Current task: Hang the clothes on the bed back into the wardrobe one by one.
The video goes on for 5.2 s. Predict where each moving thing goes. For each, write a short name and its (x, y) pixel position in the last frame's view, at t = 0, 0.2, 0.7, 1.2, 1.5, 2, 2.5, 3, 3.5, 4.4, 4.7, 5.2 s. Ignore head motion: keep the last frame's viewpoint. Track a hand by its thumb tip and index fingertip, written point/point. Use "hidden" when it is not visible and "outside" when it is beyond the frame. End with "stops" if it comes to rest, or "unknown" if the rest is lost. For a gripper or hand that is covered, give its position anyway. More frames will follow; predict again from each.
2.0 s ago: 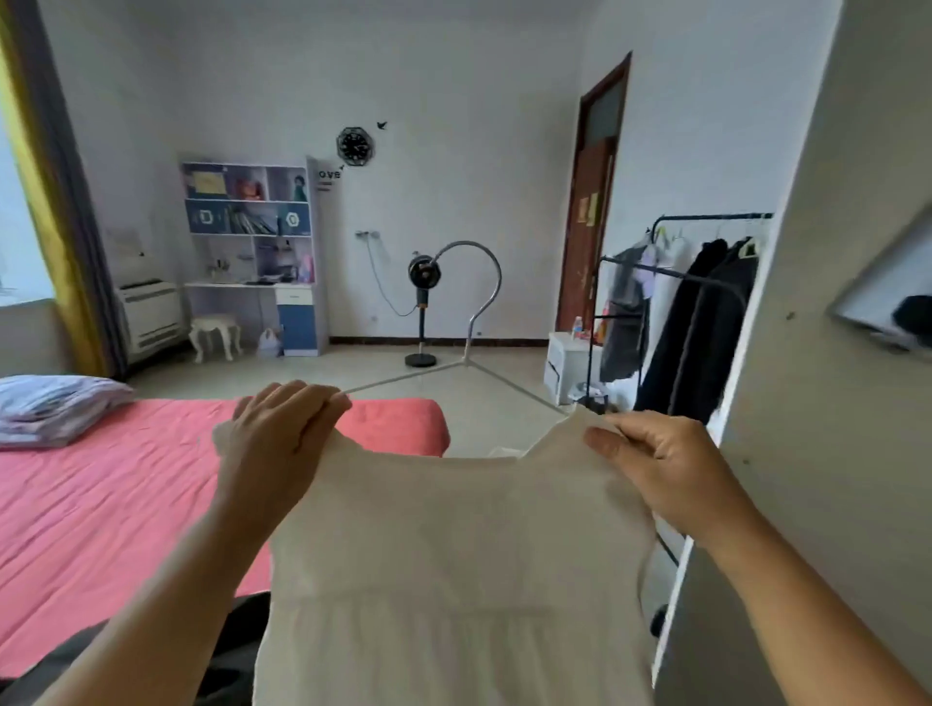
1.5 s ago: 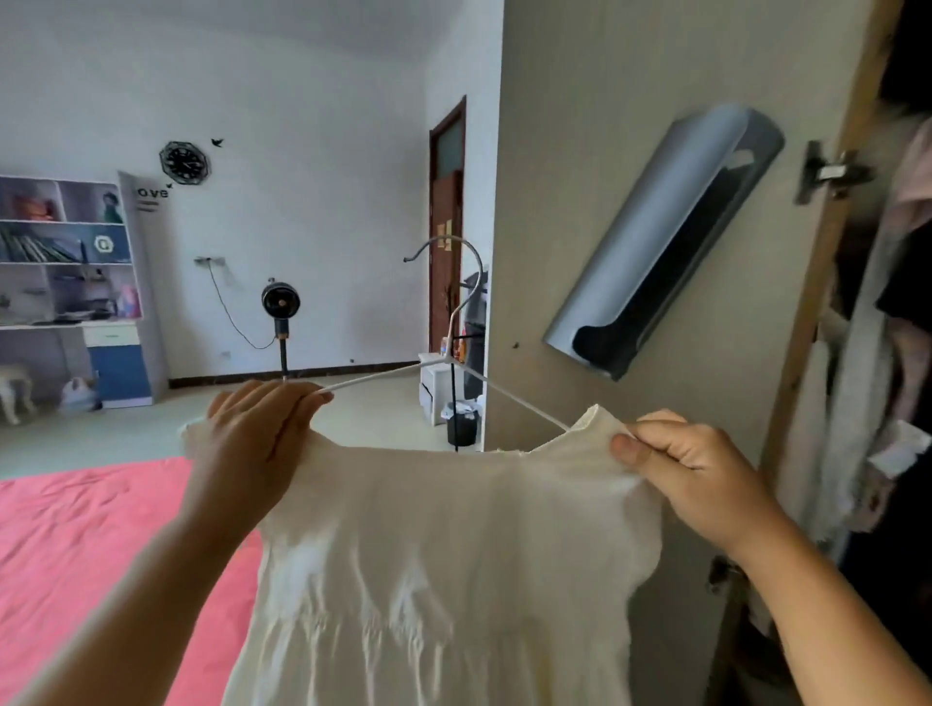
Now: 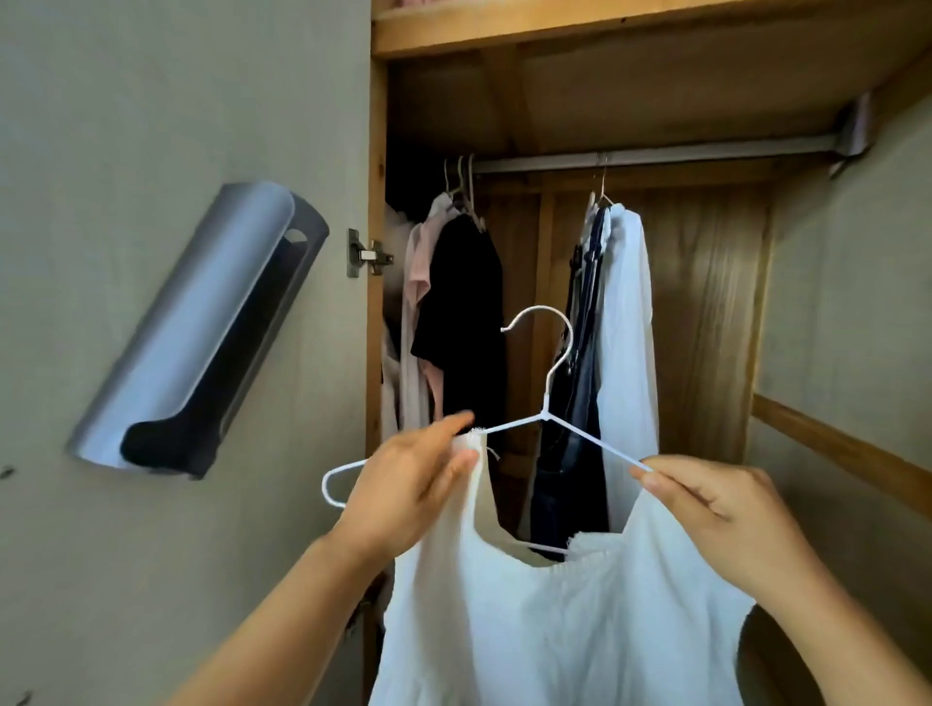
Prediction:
cream sleeveless top on white wire hanger: (553, 626) (548, 556) (587, 479) (562, 384) (495, 324) (486, 295) (487, 292) (481, 289) (468, 294) (488, 341) stops
left hand: (472, 449)/(486, 425) (455, 403)/(456, 407) (497, 359)/(503, 365) (511, 323)/(511, 309) (481, 271)/(486, 258) (452, 228)/(455, 214) (465, 247)/(463, 238) (467, 239)/(463, 235) (434, 227)/(429, 218) (397, 492)/(388, 482) outside unknown
right hand: (640, 471)/(631, 467) (630, 447)/(634, 466) (618, 425)/(593, 372) (549, 347)/(543, 306) (495, 278)/(499, 258) (467, 221)/(486, 196) (471, 228)/(476, 216) (468, 228)/(474, 211) (438, 267)/(459, 232) (432, 471)/(425, 454) outside unknown

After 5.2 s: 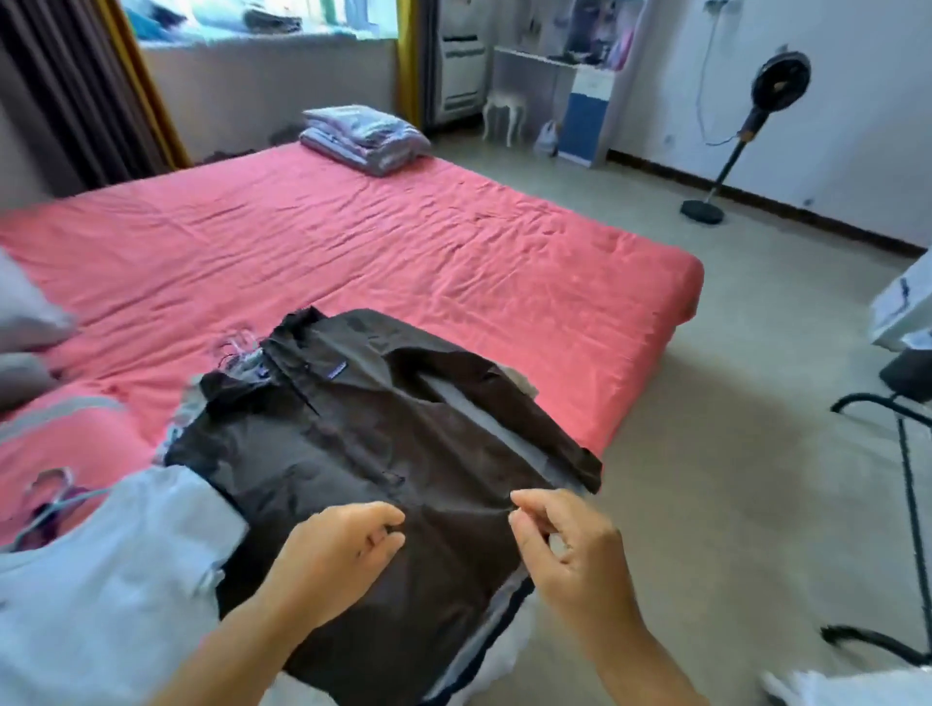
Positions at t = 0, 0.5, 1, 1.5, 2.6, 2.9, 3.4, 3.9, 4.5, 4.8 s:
white T-shirt on teal hanger: (102, 597) (102, 597) (102, 597) (102, 597) (141, 493) (316, 485) outside hidden hidden hidden
left hand: (405, 528)/(410, 508) (204, 512)/(211, 504) (70, 573)/(76, 569) (37, 589)/(39, 582) (58, 348)/(93, 374) (275, 290)/(267, 306) (716, 434)/(623, 414) unknown
right hand: (512, 512)/(503, 500) (267, 475)/(266, 468) (138, 490)/(136, 485) (114, 496)/(108, 477) (254, 368)/(244, 357) (431, 343)/(434, 314) outside unknown

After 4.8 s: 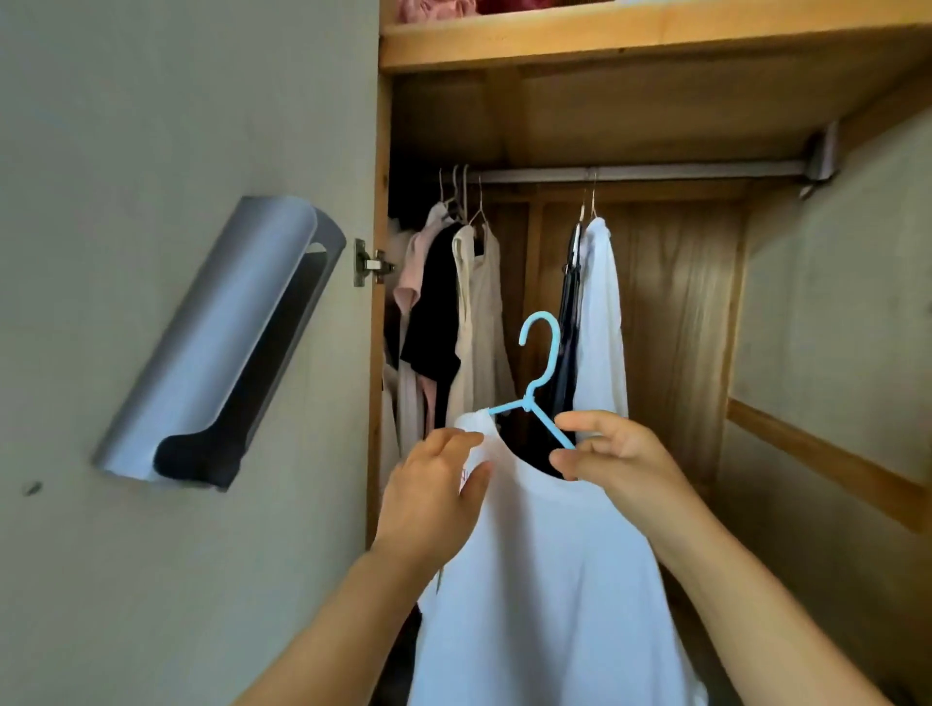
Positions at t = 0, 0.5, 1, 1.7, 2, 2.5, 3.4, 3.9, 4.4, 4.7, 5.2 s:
white T-shirt on teal hanger: (546, 597) (532, 447) (509, 357) (491, 325) (483, 311) (479, 311) (487, 302) (493, 285) (488, 274) (486, 282) (476, 293)
left hand: (488, 454)/(483, 423) (488, 377)/(484, 369) (472, 296)/(474, 300) (446, 244)/(449, 236) (446, 245)/(450, 237) (444, 252)/(454, 246) (471, 205)/(475, 202) (510, 176)/(510, 179) (494, 168)/(493, 173) (498, 184)/(494, 164) (502, 184)/(498, 175)
right hand: (546, 453)/(547, 420) (495, 346)/(519, 311) (487, 276)/(487, 253) (475, 225)/(489, 209) (469, 226)/(471, 218) (458, 219)/(464, 212) (492, 225)/(493, 212) (489, 213)/(498, 200) (505, 226)/(510, 219) (509, 236)/(511, 231) (504, 249)/(507, 242)

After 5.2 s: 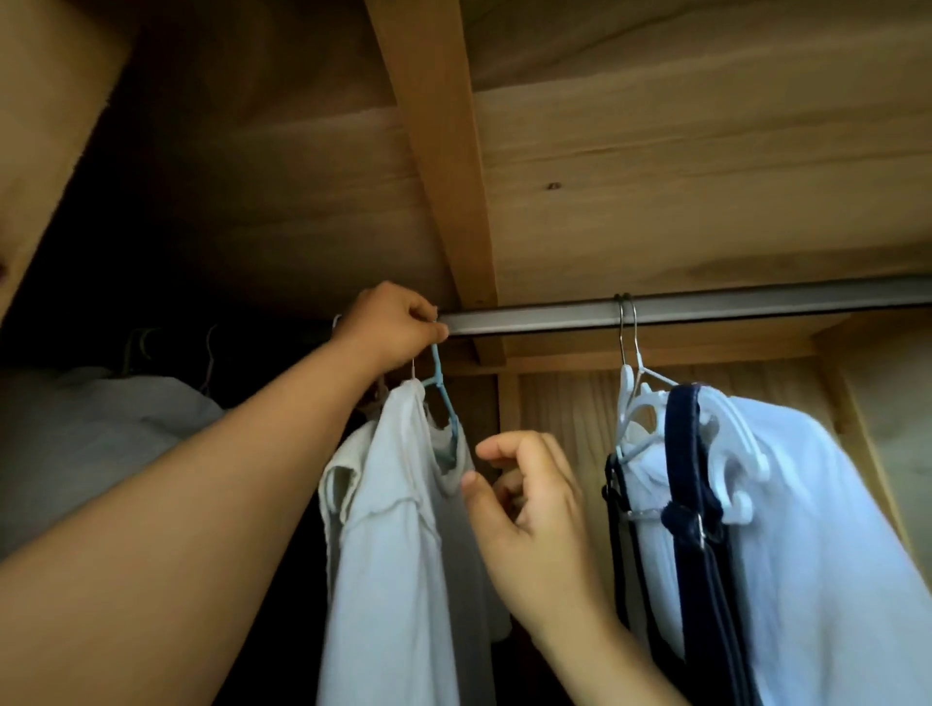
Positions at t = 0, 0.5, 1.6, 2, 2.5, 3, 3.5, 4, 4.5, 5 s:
white T-shirt on teal hanger: (400, 575) outside stops
left hand: (449, 329)/(441, 317) (496, 488)/(478, 449) unknown
right hand: (461, 472)/(468, 453) (490, 587)/(504, 548) unknown

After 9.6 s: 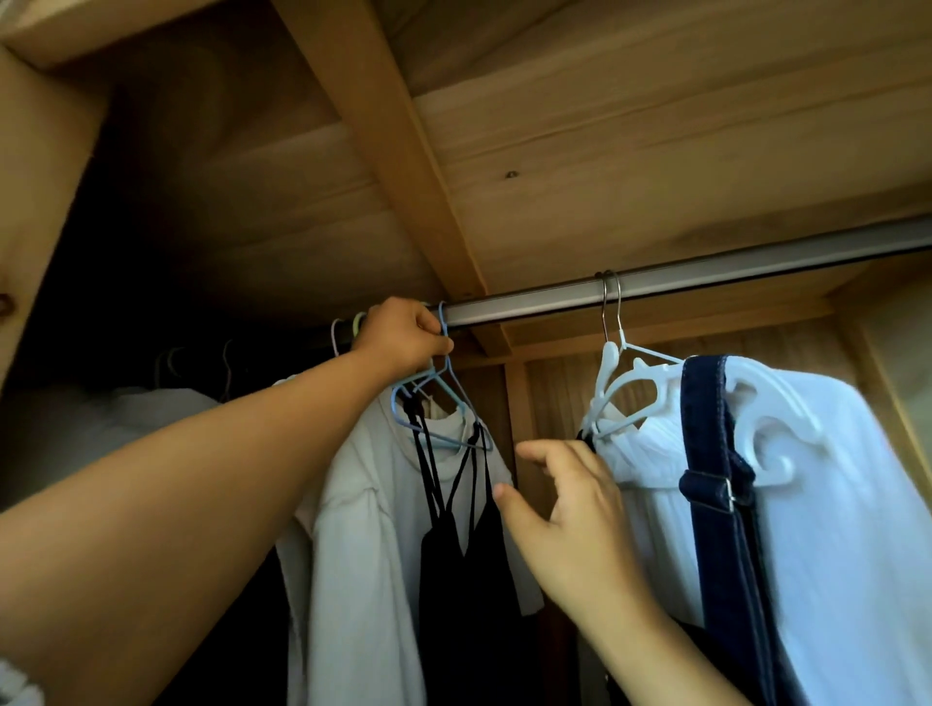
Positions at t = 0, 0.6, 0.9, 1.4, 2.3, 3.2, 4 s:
black camisole on blue wire hanger: (469, 611) outside outside hidden hidden hidden hidden
left hand: (451, 345)/(440, 340) (380, 636)/(370, 598) unknown
right hand: (495, 479)/(506, 439) outside/(471, 643) unknown

